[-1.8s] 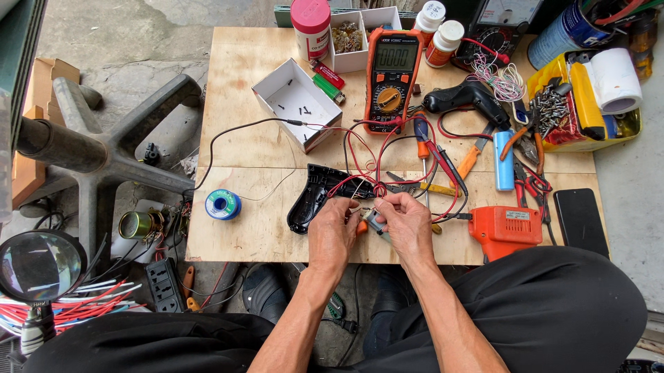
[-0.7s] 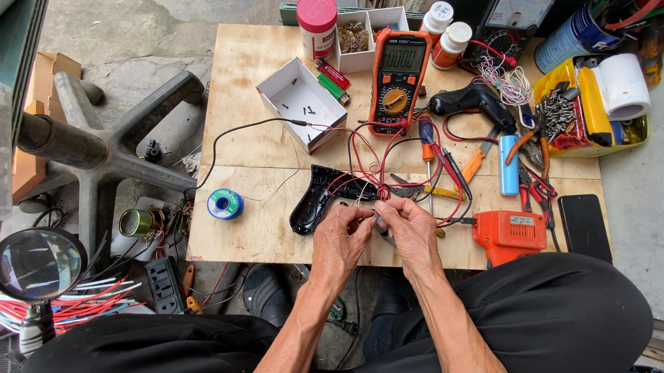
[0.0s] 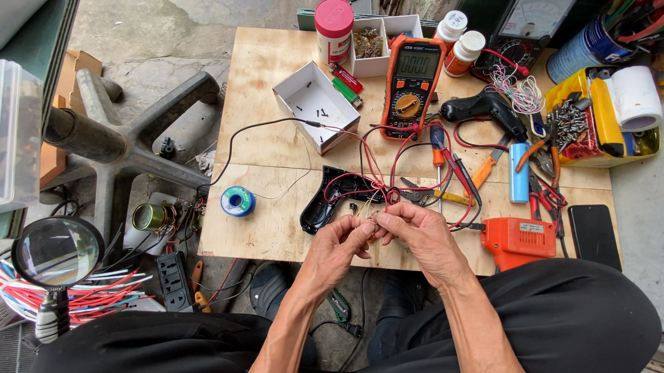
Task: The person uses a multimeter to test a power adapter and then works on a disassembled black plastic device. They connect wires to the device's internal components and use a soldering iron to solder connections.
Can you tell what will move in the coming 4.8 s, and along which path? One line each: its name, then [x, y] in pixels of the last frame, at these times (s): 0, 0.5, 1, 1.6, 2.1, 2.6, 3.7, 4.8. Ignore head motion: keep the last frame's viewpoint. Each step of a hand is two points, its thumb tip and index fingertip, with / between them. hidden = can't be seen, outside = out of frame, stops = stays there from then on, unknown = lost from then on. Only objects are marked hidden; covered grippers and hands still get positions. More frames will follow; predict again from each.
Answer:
thin red wire: [344, 176] [340, 175] [338, 180] [338, 181] [336, 182] [341, 180] [365, 199] [367, 199]
left hand: [373, 223]/[376, 229] [366, 227]/[365, 227] [374, 227]/[376, 226] [374, 227]/[372, 229] [373, 231]/[373, 231] [376, 231]/[365, 217] [367, 222]/[371, 215] [359, 222]/[360, 218]
right hand: [379, 214]/[376, 217] [371, 210]/[373, 218] [374, 208]/[369, 218] [374, 211]/[372, 219] [374, 214]/[372, 220] [379, 207]/[377, 212] [379, 215]/[375, 216] [400, 202]/[390, 207]

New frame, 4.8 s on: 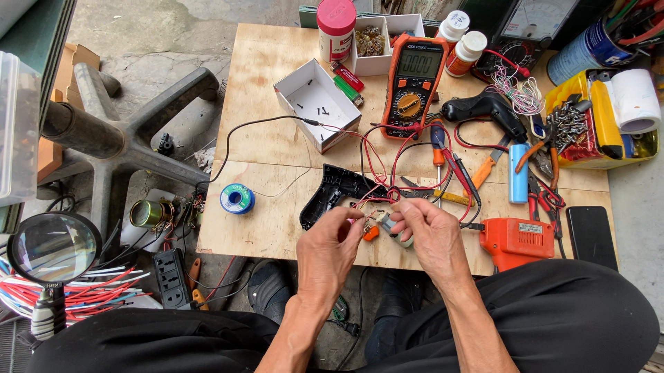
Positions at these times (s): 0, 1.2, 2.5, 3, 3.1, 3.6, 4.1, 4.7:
thin red wire: [369, 199] [368, 199] [364, 185] [369, 186] [373, 193] [369, 215] stops
right hand: [402, 202]/[392, 207] [388, 230]/[389, 215] [403, 200]/[400, 194] [394, 205]/[395, 201] [396, 206]/[397, 203] [396, 213]/[398, 210] stops

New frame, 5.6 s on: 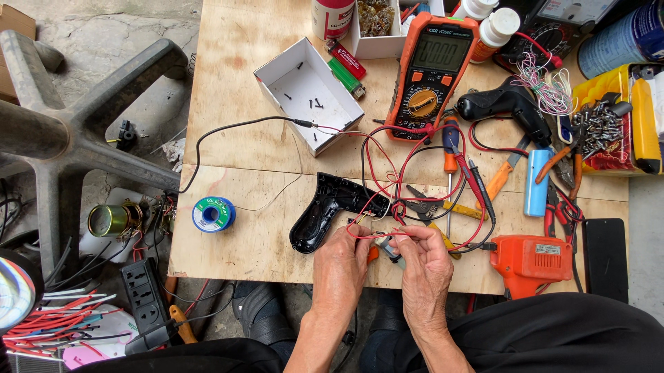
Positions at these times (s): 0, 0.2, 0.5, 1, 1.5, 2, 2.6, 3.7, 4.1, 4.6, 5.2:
thin red wire: [369, 236] [370, 236] [370, 236] [371, 236] [372, 234] [373, 232] [375, 225] stops

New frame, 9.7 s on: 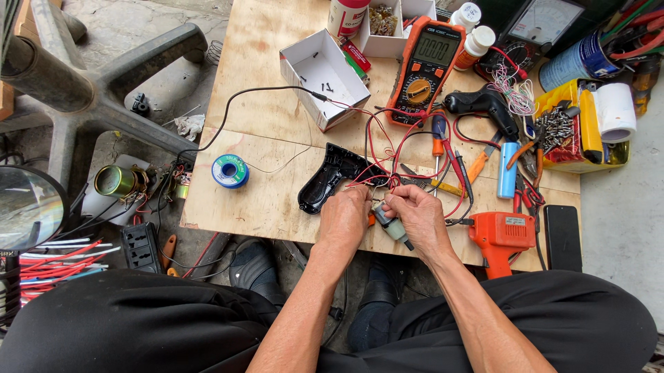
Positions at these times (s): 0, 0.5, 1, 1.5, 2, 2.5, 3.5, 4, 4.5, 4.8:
left hand: [367, 205]/[366, 207] [365, 204]/[364, 207] [368, 204]/[364, 207] [370, 204]/[367, 207] [371, 205]/[368, 209] [370, 204]/[366, 208] [379, 198]/[378, 205] [383, 194]/[380, 199] [381, 198]/[380, 199] [373, 195]/[373, 195]

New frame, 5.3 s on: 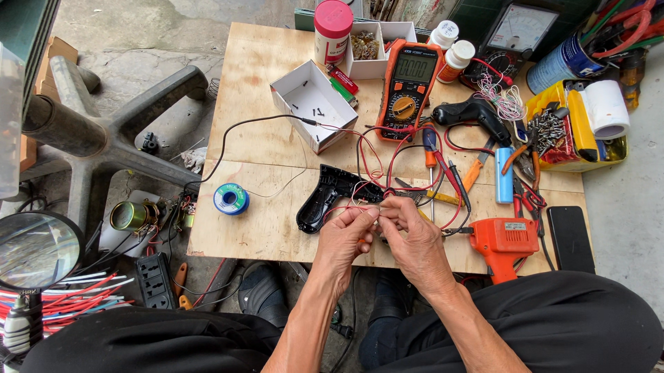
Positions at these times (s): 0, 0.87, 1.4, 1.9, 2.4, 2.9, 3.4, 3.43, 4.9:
thin red wire: [344, 207] [344, 206] [345, 203] [343, 204] [343, 204] [343, 204] [342, 203] [342, 203] [356, 177]
left hand: [377, 211]/[377, 213] [375, 209]/[374, 212] [380, 209]/[380, 211] [375, 208]/[374, 219] [374, 208]/[373, 219] [377, 210]/[378, 215] [374, 208]/[376, 214] [374, 208]/[376, 214] [355, 214]/[351, 203]
right hand: [382, 219]/[382, 204] [384, 215]/[382, 215] [394, 214]/[385, 214] [382, 218]/[384, 212] [381, 219]/[382, 213] [388, 216]/[383, 220] [388, 219]/[387, 210] [386, 220]/[386, 211] [405, 191]/[393, 182]

